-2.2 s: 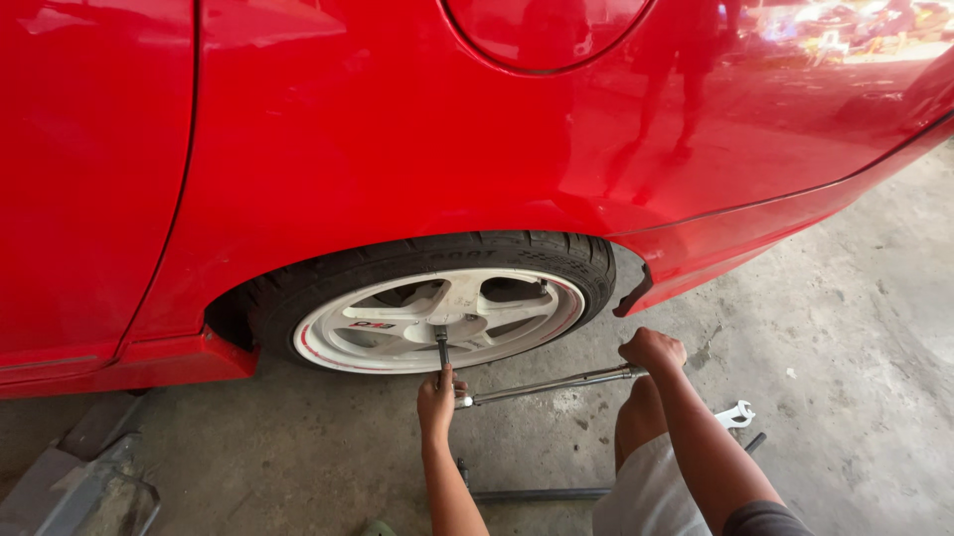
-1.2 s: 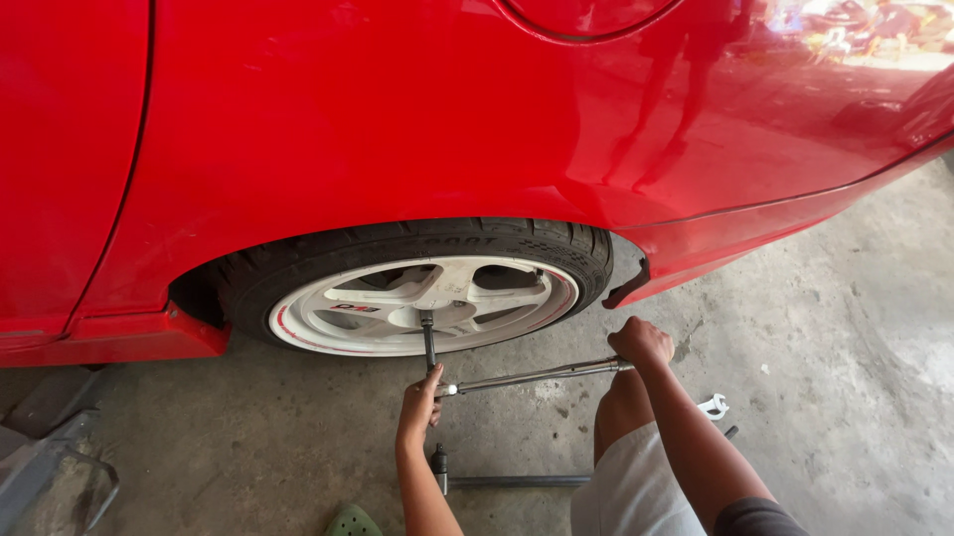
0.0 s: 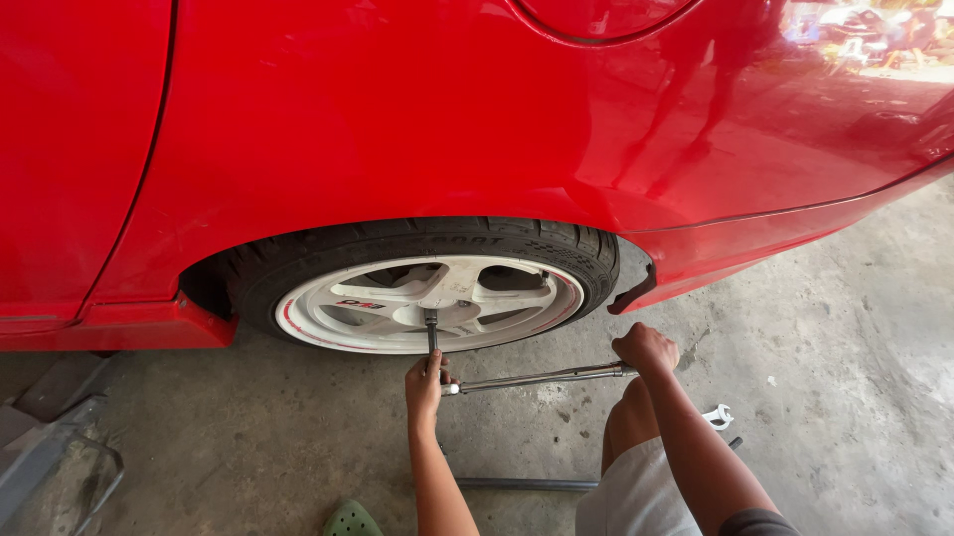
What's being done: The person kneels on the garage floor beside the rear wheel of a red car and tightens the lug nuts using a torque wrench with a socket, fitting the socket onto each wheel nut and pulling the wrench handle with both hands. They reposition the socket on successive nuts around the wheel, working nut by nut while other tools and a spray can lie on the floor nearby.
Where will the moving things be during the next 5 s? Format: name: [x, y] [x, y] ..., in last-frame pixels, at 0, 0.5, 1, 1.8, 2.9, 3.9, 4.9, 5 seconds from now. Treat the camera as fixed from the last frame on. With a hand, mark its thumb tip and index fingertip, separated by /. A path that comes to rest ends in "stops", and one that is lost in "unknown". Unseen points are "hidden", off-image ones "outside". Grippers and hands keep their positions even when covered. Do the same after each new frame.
left hand: [437, 350]/[448, 365] [431, 348]/[426, 338] [442, 354]/[449, 372] [436, 350]/[447, 372] [436, 351]/[447, 373] [433, 349]/[423, 333] [434, 350]/[445, 377] [434, 350]/[444, 377]

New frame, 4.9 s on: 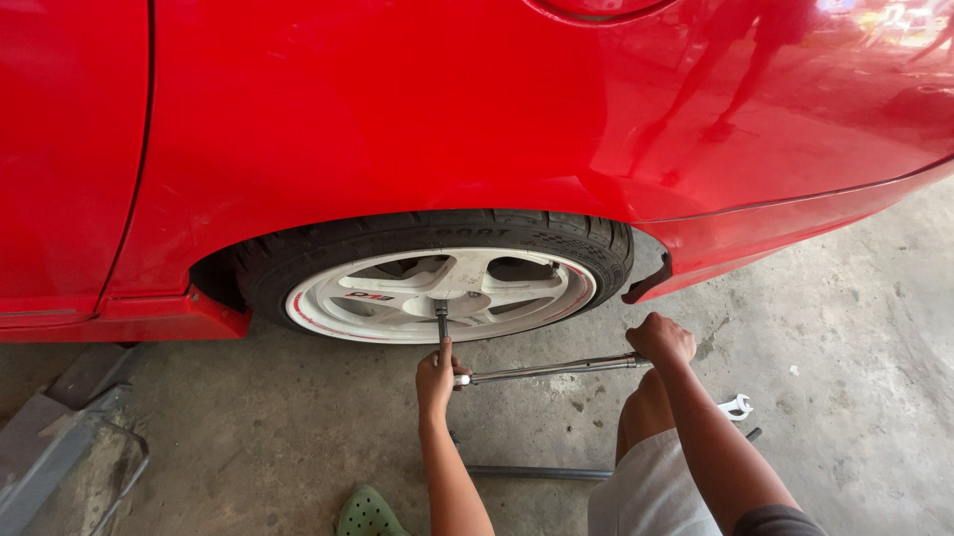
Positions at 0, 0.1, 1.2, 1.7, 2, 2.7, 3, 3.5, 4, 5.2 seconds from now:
chrome torque wrench with socket extension: [546, 371] [546, 371] [546, 372] [548, 373] [550, 378] [550, 388] [549, 390] [549, 398] [549, 400] [549, 378]
left hand: [447, 338]/[458, 365] [447, 338]/[458, 365] [452, 335]/[430, 318] [452, 341]/[459, 370] [446, 343]/[459, 367] [442, 344]/[458, 378] [442, 346]/[457, 382] [441, 355]/[455, 393] [444, 359]/[454, 399] [446, 333]/[457, 371]
right hand: [638, 335]/[647, 335] [638, 335]/[646, 336] [637, 339]/[645, 339] [611, 387]/[639, 371] [624, 387]/[642, 378] [624, 395]/[640, 383] [624, 397]/[639, 386] [618, 405]/[635, 394] [616, 404]/[631, 394] [612, 382]/[628, 371]

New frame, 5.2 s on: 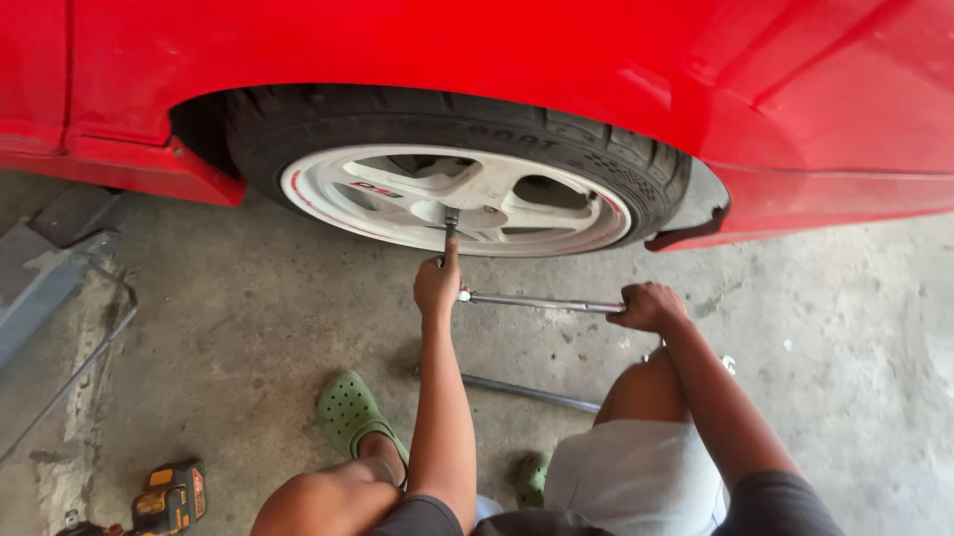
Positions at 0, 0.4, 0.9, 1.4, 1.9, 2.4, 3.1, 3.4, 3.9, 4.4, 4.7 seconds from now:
chrome torque wrench with socket extension: [550, 304] [550, 303] [541, 303] [548, 298] [580, 296] [587, 299] [592, 298] [592, 297] [590, 296] [592, 305] [598, 310]
left hand: [455, 240]/[459, 280] [450, 238]/[460, 270] [449, 223]/[451, 231] [456, 209]/[457, 244] [460, 210]/[464, 244] [458, 209]/[464, 242] [465, 213]/[473, 247] stops
right hand: [610, 320]/[629, 312] [610, 318]/[630, 308] [609, 313]/[622, 306] [598, 314]/[615, 311] [646, 310]/[652, 311] [640, 316]/[649, 314] [648, 317]/[659, 317] [644, 316]/[658, 312] [640, 316]/[657, 312] [632, 327]/[658, 319] [628, 332]/[655, 325]

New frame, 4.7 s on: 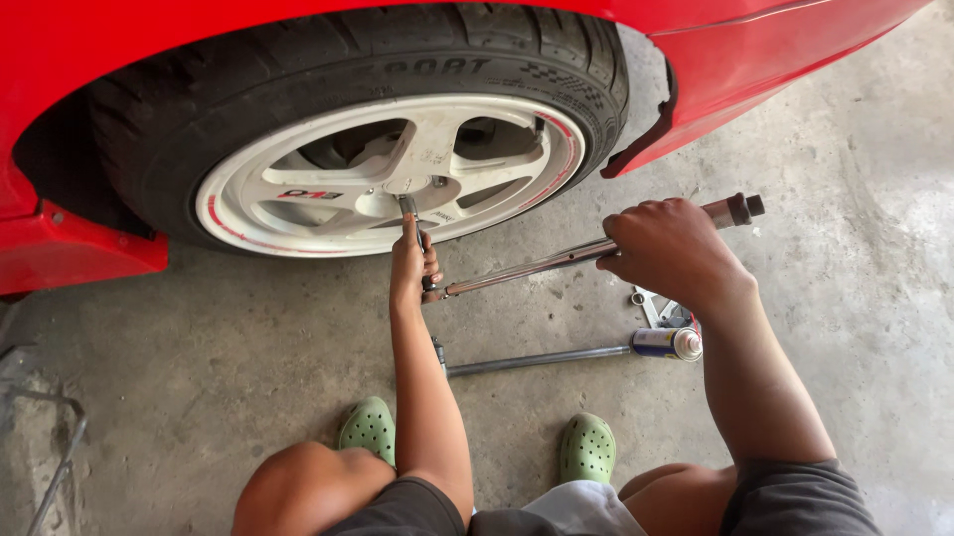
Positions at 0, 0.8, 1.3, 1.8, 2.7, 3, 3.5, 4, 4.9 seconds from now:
chrome torque wrench with socket extension: [569, 258] [557, 280] [562, 262] [574, 273] [561, 268] [557, 262] [556, 246] [563, 246] [554, 279]
left hand: [406, 212]/[423, 245] [403, 214]/[422, 247] [404, 214]/[424, 245] [412, 232]/[433, 260] [414, 240]/[429, 240] [415, 245]/[409, 221] [408, 227]/[407, 209] [408, 228]/[411, 215] [389, 264]/[399, 266]
right hand: [605, 266]/[629, 250] [586, 288]/[603, 268] [593, 268]/[620, 249] [603, 282]/[629, 258] [618, 266]/[628, 256] [610, 262]/[620, 253] [609, 250]/[623, 242] [611, 253]/[627, 242] [688, 226]/[688, 214]

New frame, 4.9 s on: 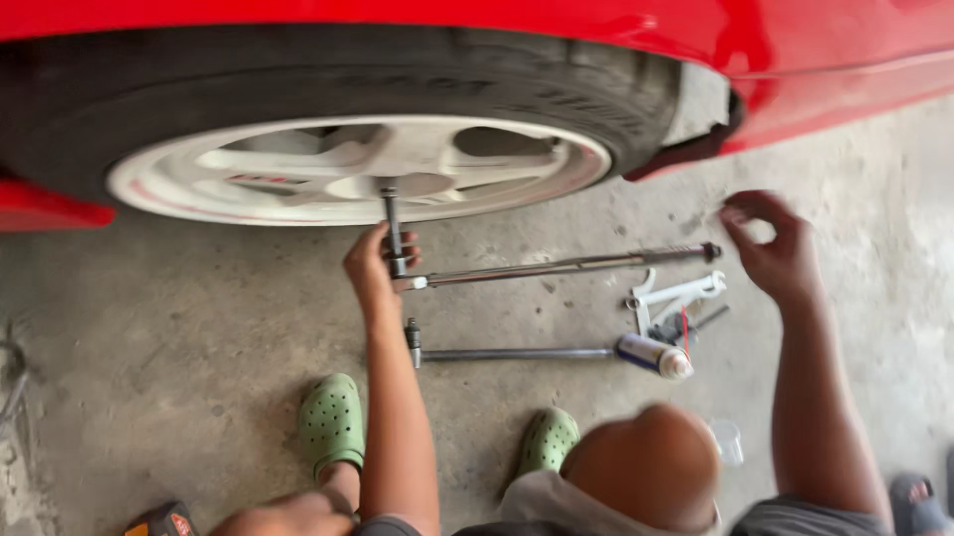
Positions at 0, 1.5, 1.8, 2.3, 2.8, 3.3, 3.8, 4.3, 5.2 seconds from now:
chrome torque wrench with socket extension: [555, 266] [526, 253] [511, 253] [500, 254] [500, 249] [517, 236] [527, 233] [531, 235] [534, 239]
blue spray can with red straw: [653, 356] [653, 356] [653, 356] [653, 356] [653, 356] [653, 356] [653, 356] [653, 356] [680, 394]
bunch of silver spanners and a black tool: [680, 304] [680, 304] [680, 304] [706, 349] [707, 474] [734, 464] stops
silver hook spanner: [641, 302] [641, 302] [641, 302] [641, 302] [641, 302] [641, 302] [644, 311] [652, 308] [648, 421]
small clear plastic cup: [724, 442] [724, 442] [724, 442] [716, 512] outside hidden hidden hidden outside
left hand: [379, 226]/[391, 229] [351, 207]/[370, 218] [331, 207]/[353, 220] [315, 206]/[336, 222] [317, 199]/[338, 219] [327, 195]/[349, 212] [344, 188]/[363, 201] [353, 191]/[373, 207] [353, 197]/[370, 210]
right hand: [709, 233]/[713, 219] [625, 518]/[631, 525] [683, 355]/[692, 348] [656, 347]/[671, 326] [664, 437]/[684, 433] [649, 376]/[664, 349] [638, 321]/[655, 302] [638, 326]/[652, 327] [661, 375]/[700, 382]

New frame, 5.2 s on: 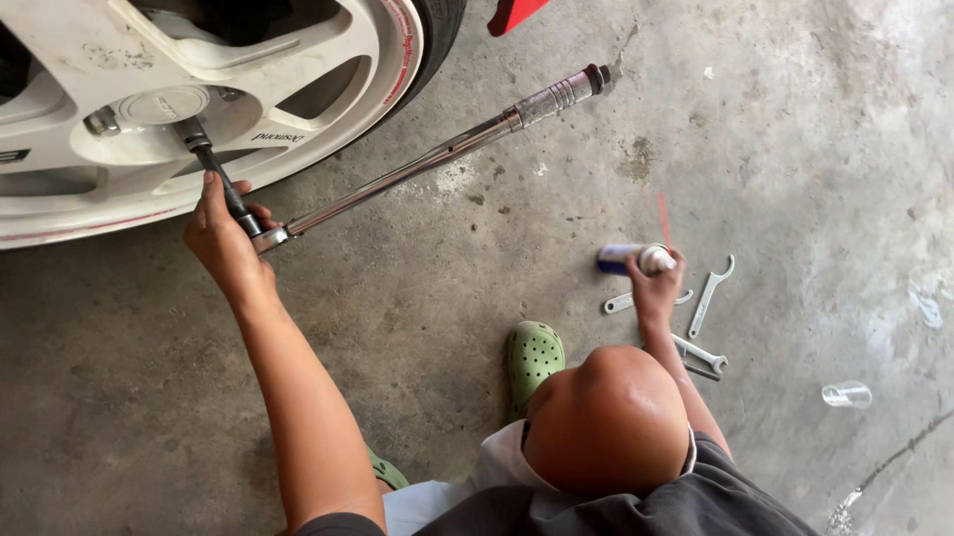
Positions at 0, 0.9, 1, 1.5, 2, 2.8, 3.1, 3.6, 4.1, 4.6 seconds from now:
chrome torque wrench with socket extension: [438, 155] [464, 176] [461, 182] [429, 184] [453, 155] [452, 181] [434, 192] [424, 190] [443, 160] [468, 85]
left hand: [209, 176]/[243, 186] [274, 220]/[312, 205] [269, 236]/[305, 218] [245, 231]/[272, 225] [254, 225]/[274, 219] [285, 231]/[302, 224] [278, 240]/[297, 231] [239, 239]/[265, 228] [264, 223]/[284, 225] [255, 157]/[277, 159]
right hand: [628, 251]/[669, 244] [566, 156]/[600, 131] [568, 157]/[605, 132] [527, 154]/[545, 132] [548, 122]/[567, 104] [535, 149]/[547, 136] [507, 167]/[520, 156] [490, 172]/[499, 160] [534, 123]/[558, 103] [613, 33]/outside

